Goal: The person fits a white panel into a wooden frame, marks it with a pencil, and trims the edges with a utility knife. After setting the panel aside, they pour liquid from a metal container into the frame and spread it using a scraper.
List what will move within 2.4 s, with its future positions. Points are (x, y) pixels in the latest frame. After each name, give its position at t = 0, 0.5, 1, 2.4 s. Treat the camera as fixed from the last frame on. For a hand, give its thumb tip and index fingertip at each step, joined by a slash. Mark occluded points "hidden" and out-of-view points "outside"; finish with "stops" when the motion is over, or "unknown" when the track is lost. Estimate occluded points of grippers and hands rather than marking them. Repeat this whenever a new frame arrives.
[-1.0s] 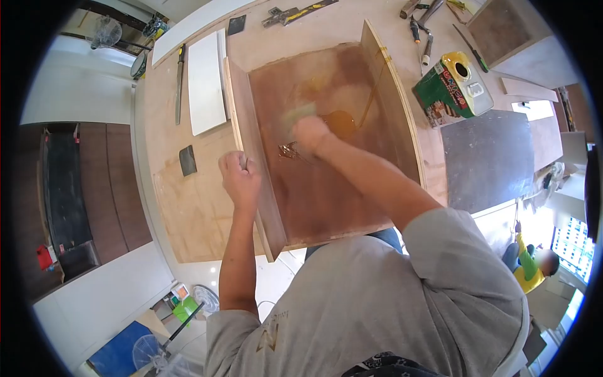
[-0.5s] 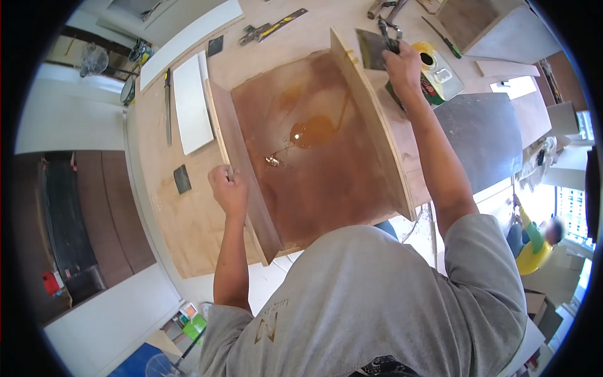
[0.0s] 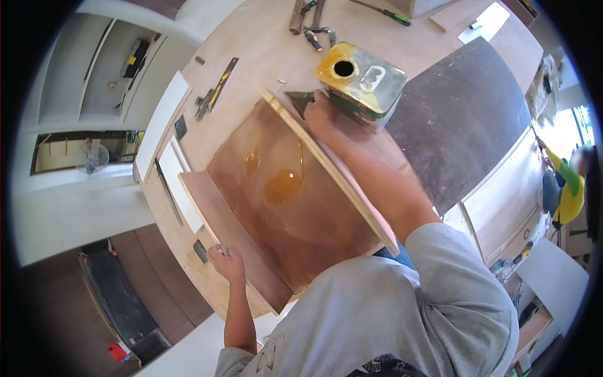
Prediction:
flat dark-bladed scraper: (300, 101) (285, 96) (305, 120) (253, 155)
right hand: (309, 103)/(312, 101) (295, 97)/(294, 92) (314, 120)/(312, 115) (256, 149)/(249, 149)

